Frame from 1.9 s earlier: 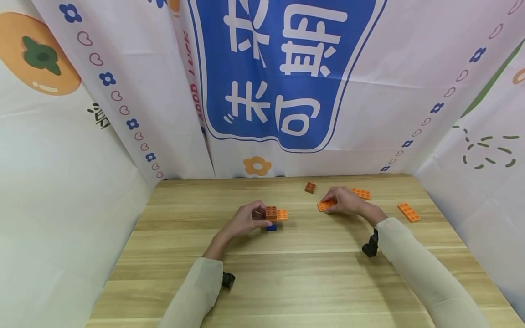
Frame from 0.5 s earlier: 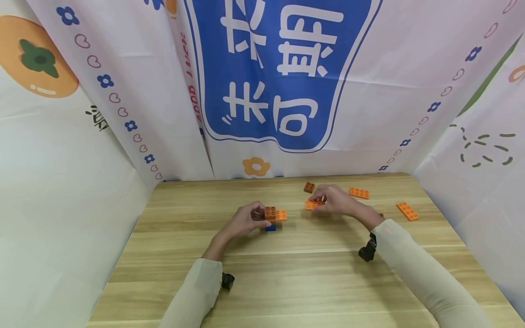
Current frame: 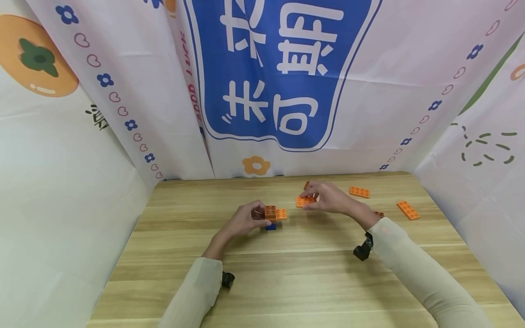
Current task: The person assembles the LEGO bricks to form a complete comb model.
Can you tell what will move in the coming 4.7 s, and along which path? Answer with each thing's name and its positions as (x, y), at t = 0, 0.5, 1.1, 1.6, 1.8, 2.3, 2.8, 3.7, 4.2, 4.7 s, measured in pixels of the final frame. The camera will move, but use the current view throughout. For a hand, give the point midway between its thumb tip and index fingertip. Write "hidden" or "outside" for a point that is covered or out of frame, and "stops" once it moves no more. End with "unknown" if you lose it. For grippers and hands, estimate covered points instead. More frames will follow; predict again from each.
orange flat LEGO plate: (306, 201) (295, 202) (283, 205) (278, 207) stops
right hand: (294, 204) (282, 206) (270, 208) (265, 209) (264, 209) (263, 209) (264, 209) (264, 209) (264, 209) (277, 203)

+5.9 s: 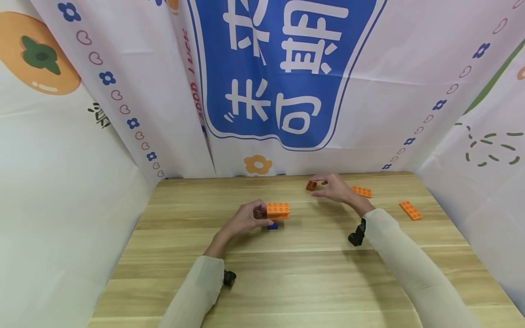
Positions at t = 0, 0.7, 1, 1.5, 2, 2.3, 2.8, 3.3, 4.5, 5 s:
brown square LEGO brick: (311, 186) (312, 186) (311, 188) (311, 190) (311, 193) (310, 193) (309, 194) (304, 194) (284, 199) (276, 201)
right hand: (303, 187) (303, 188) (302, 188) (303, 190) (303, 192) (302, 193) (300, 195) (296, 196) (275, 203) (268, 204)

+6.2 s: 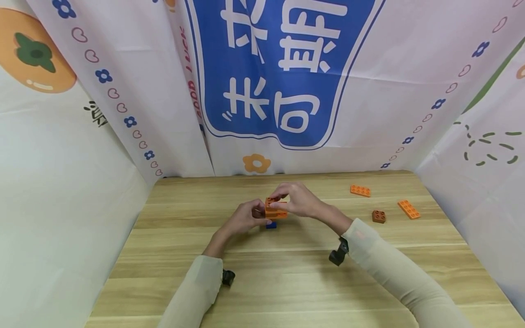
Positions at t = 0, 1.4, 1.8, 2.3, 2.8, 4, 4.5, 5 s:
right hand: (262, 204) (261, 204) (263, 203) (277, 201) (293, 200) (331, 194) (343, 189) (348, 191)

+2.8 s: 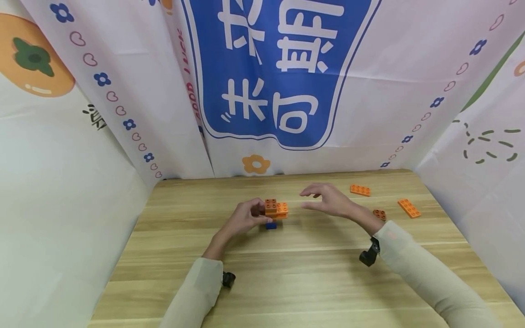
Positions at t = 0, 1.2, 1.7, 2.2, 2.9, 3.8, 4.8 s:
orange flat LEGO plate: (360, 190) (360, 190) (359, 189) (360, 190) (360, 191) (356, 197) (345, 195)
right hand: (293, 201) (330, 194) (343, 189) (348, 190) (348, 192) (345, 199) (334, 196)

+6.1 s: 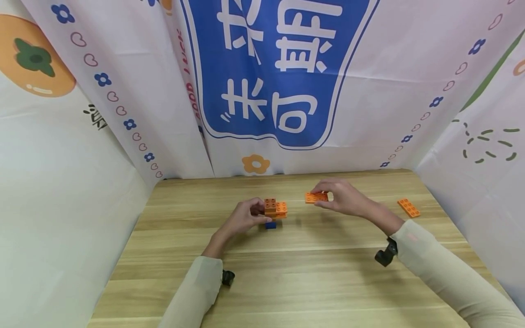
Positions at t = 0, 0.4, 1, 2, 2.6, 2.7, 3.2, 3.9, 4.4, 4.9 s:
orange flat LEGO plate: (317, 197) (307, 198) (295, 198) (277, 201) stops
right hand: (305, 200) (296, 201) (284, 202) (267, 204) (265, 204) (265, 204) (264, 203) (264, 203) (276, 203) (293, 205)

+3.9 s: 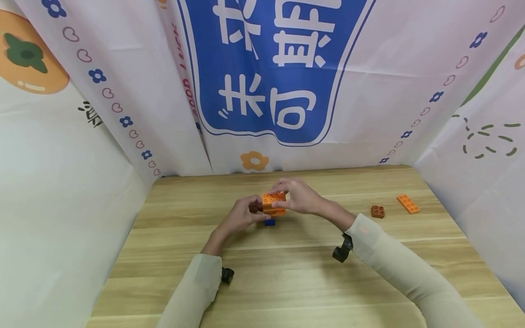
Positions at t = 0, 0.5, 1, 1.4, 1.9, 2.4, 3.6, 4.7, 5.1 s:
brown square LEGO brick: (377, 211) (377, 211) (377, 211) hidden hidden hidden (376, 211) (369, 208) (358, 205)
right hand: (263, 200) (275, 200) (292, 202) (307, 204) (329, 208) (345, 210) (367, 212) (360, 209) (350, 206)

